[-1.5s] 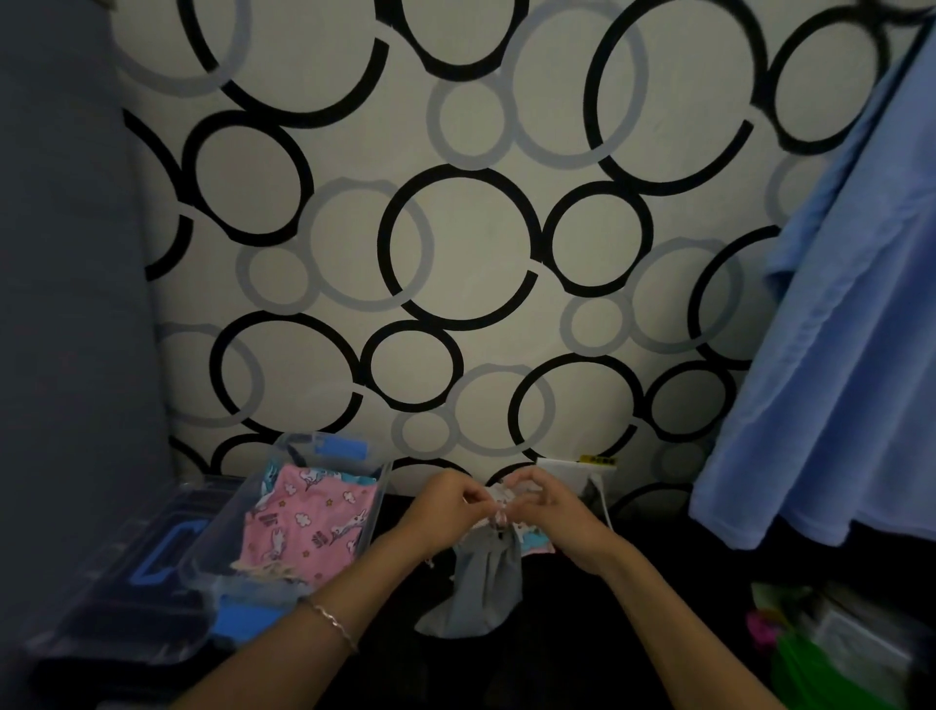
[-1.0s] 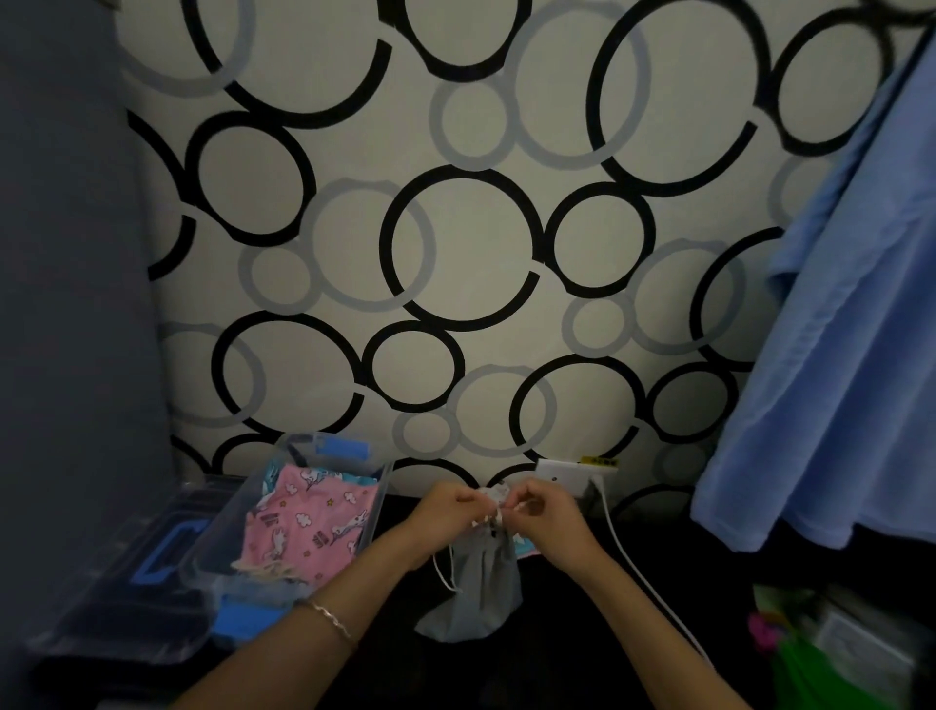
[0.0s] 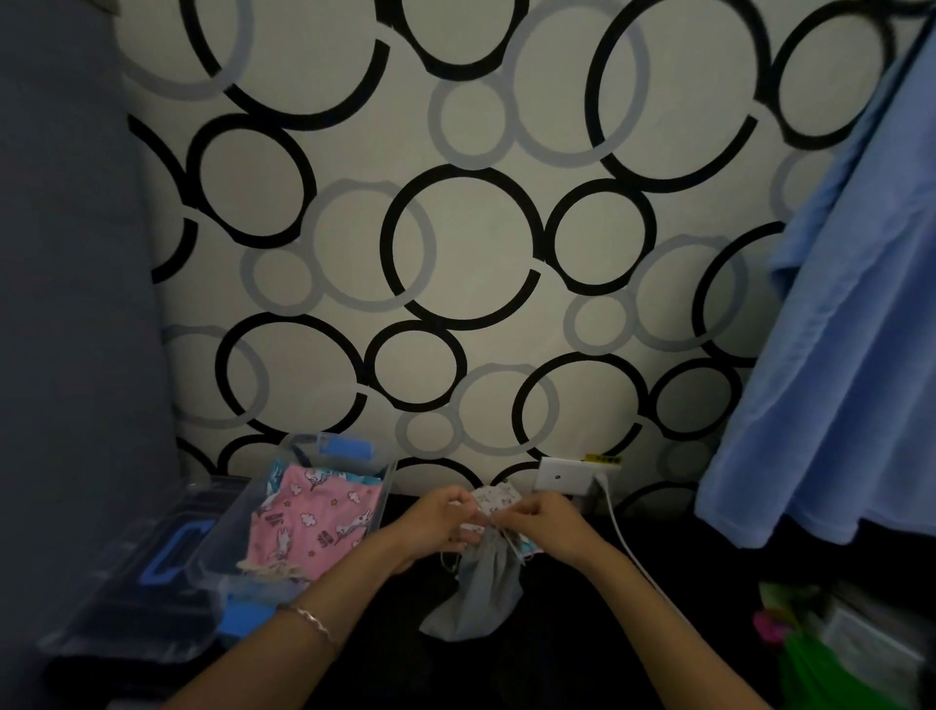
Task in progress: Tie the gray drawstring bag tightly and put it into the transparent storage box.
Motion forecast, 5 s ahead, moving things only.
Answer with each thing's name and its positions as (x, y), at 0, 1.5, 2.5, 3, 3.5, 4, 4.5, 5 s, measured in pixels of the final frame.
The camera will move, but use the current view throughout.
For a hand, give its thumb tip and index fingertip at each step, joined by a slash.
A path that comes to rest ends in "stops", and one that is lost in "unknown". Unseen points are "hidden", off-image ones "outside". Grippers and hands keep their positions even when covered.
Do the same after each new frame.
left hand: (476, 504)/(482, 515) (506, 533)/(497, 520) (498, 532)/(496, 543) (500, 526)/(491, 532) (495, 529)/(488, 541) (500, 522)/(501, 533) (473, 512)/(472, 527) (512, 563)/(504, 563)
right hand: (491, 518)/(522, 542) (504, 517)/(501, 541) (499, 535)/(488, 541) (505, 535)/(498, 527) (501, 536)/(499, 539) (498, 528)/(500, 533) (540, 521)/(543, 530) (523, 503)/(514, 517)

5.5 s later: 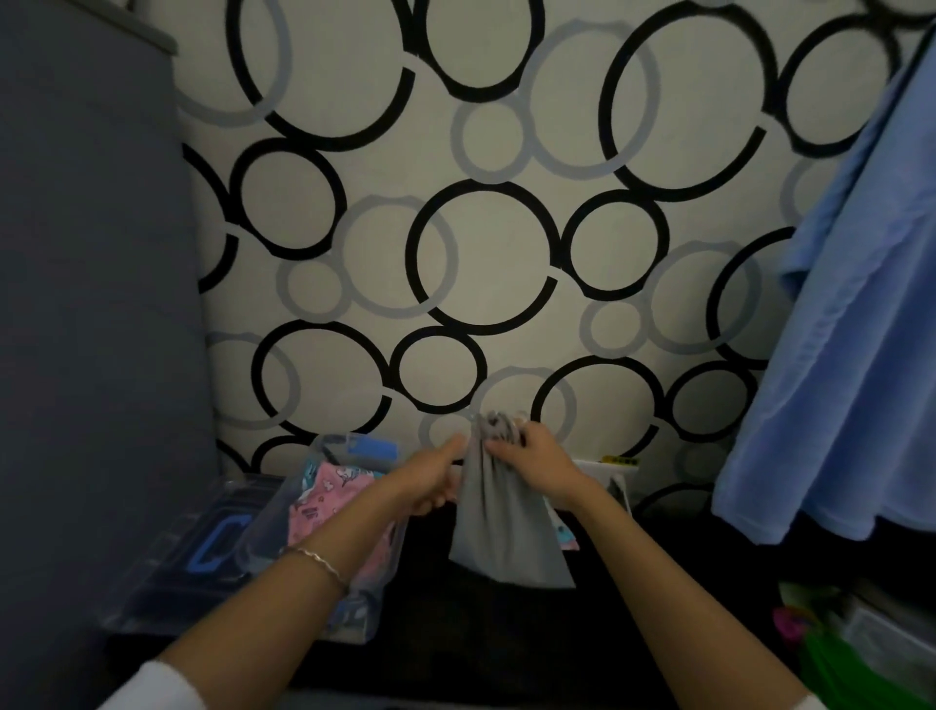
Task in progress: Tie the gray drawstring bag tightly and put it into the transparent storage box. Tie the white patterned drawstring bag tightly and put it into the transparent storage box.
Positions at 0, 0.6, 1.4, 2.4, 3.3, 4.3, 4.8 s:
gray drawstring bag: (506, 518) (353, 462) (355, 494) (328, 491) (368, 511) stops
white patterned drawstring bag: (516, 502) (516, 502) (516, 502) (496, 539) (524, 530) (523, 549) (497, 576)
left hand: (467, 436)/(466, 489) (338, 424)/(376, 471) (344, 542)/(349, 518) (395, 488)/(404, 491) (484, 485)/(490, 488) (485, 442)/(493, 453) (521, 448)/(521, 454)
right hand: (486, 441)/(480, 441) (348, 502)/(345, 503) (346, 538)/(354, 495) (476, 581)/(489, 567) (547, 483)/(542, 484) (568, 453)/(549, 449) (510, 472)/(508, 499)

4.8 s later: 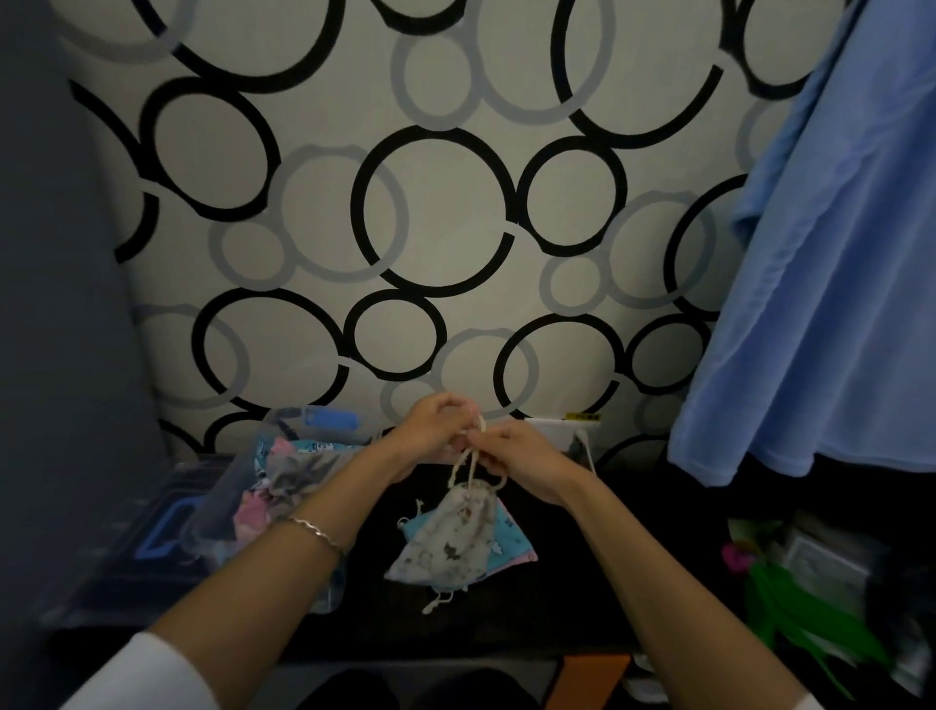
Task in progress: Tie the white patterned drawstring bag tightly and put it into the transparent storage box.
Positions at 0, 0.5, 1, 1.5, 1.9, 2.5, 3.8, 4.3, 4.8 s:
white patterned drawstring bag: (452, 539) (485, 515) (448, 530) (463, 539) (463, 542) (455, 541) (467, 551) (465, 544) (472, 544)
left hand: (478, 410)/(478, 416) (454, 463)/(469, 463) (477, 451)/(465, 470) (481, 478)/(477, 486) (474, 479)/(467, 497) (485, 473)/(470, 492) (476, 478)/(459, 474) (462, 500)/(467, 490) (477, 493)/(473, 499)
right hand: (468, 434)/(466, 461) (487, 436)/(492, 456) (472, 463)/(486, 441) (485, 488)/(489, 495) (473, 481)/(476, 469) (493, 463)/(492, 470) (481, 489)/(481, 508) (481, 482)/(469, 491) (475, 481)/(467, 487)

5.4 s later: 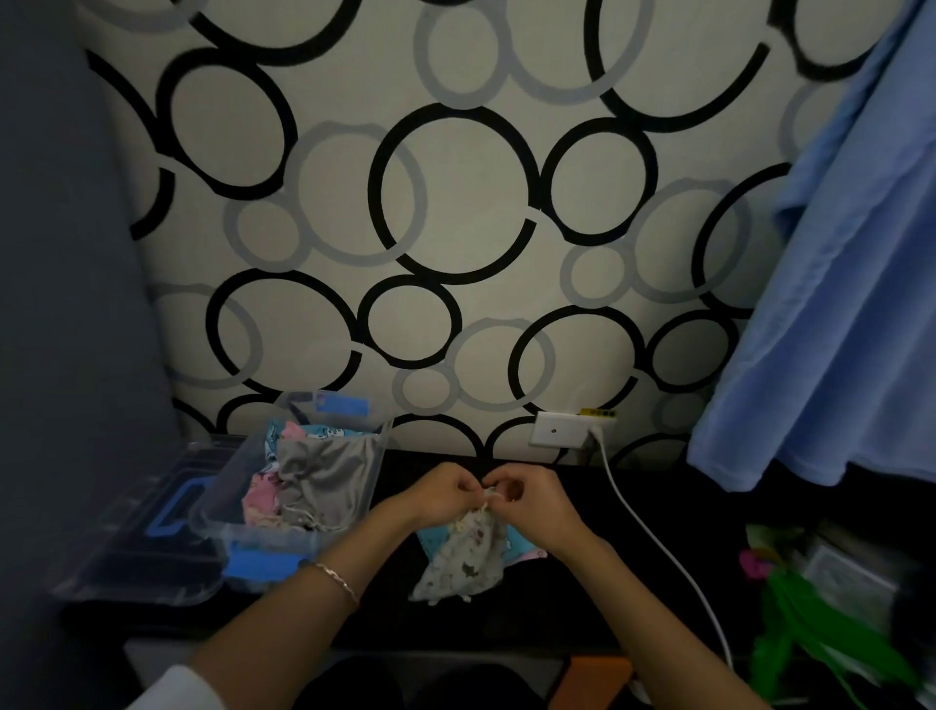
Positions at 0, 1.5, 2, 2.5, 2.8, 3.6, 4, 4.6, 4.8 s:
left hand: (486, 499)/(477, 512) (476, 495)/(480, 500) (472, 497)/(472, 501) (472, 504)/(471, 502) (471, 501)/(476, 497) (459, 502)/(464, 498) (469, 494)/(466, 487) (477, 509)/(473, 492) (471, 511)/(460, 493)
right hand: (487, 502)/(480, 486) (477, 499)/(479, 497) (505, 491)/(508, 513) (481, 505)/(482, 517) (473, 518)/(473, 524) (480, 497)/(476, 499) (472, 506)/(468, 513) stops

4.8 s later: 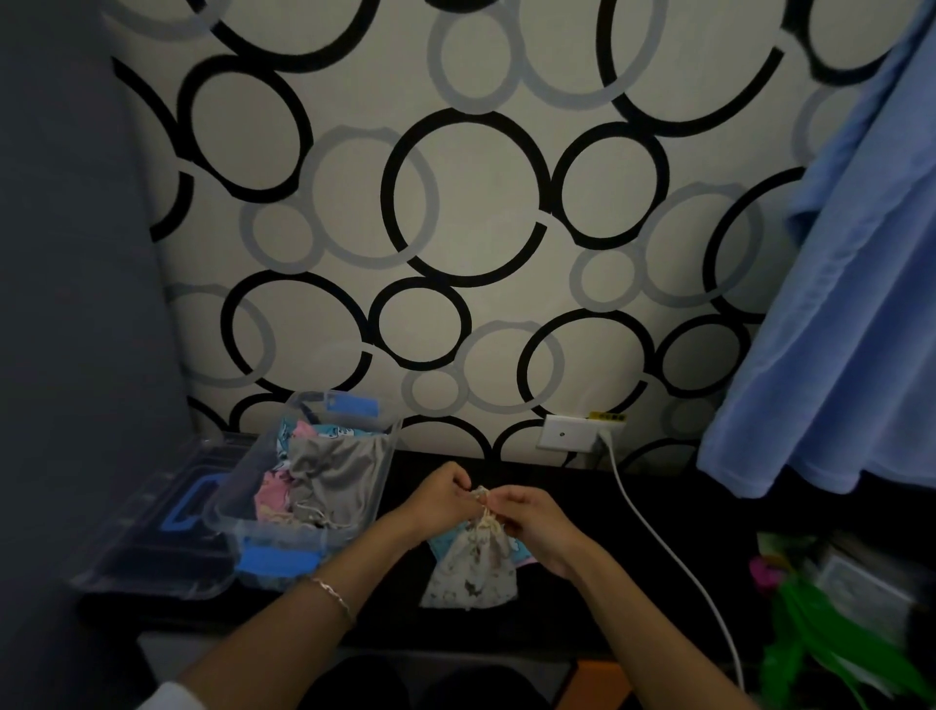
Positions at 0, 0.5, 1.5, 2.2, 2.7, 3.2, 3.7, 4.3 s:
white patterned drawstring bag: (474, 567) (472, 573) (471, 584) (464, 572) (461, 574) (466, 575) (467, 577) (481, 534)
left hand: (480, 512)/(469, 493) (478, 515)/(479, 516) (483, 527)/(480, 529) (483, 511)/(479, 513) (473, 510)/(468, 522) (478, 509)/(481, 515) (478, 511)/(472, 518) (482, 490)/(476, 495)
right hand: (486, 505)/(473, 508) (479, 506)/(474, 511) (481, 522)/(471, 515) (483, 516)/(488, 512) (483, 505)/(484, 520) (486, 504)/(485, 507) (494, 513)/(502, 520) (492, 477)/(492, 463)

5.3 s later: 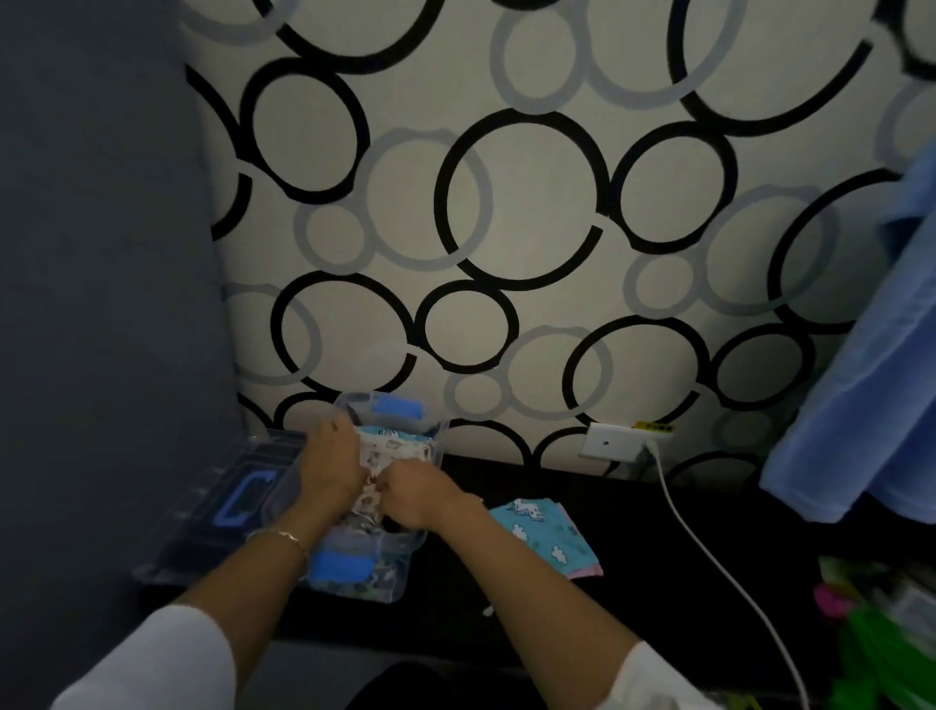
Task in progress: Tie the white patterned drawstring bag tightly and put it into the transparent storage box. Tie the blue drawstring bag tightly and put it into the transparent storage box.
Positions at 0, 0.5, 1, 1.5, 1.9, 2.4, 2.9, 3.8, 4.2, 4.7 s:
white patterned drawstring bag: (383, 461) (385, 472) stops
blue unicorn-print drawstring bag: (546, 536) (546, 536) (544, 550) (531, 526) (632, 539) (590, 536) (585, 552) (589, 570) (576, 590) (576, 588)
left hand: (367, 460)/(348, 438) (374, 493)/(376, 486) (378, 512)/(382, 453) (489, 478)/(508, 439) (513, 472)/(505, 491) (492, 451)/(505, 459) (507, 479)/(501, 470) (551, 433)/(555, 419) (558, 465)/(535, 448) (542, 490)/(543, 499)
right hand: (386, 496)/(388, 503) (375, 516)/(372, 488) (481, 601)/(501, 573) (537, 517)/(530, 527) (614, 465)/(601, 470) (622, 500)/(617, 513) (622, 499)/(621, 518) (564, 495)/(543, 478) (531, 476)/(529, 502) (546, 479)/(562, 477)

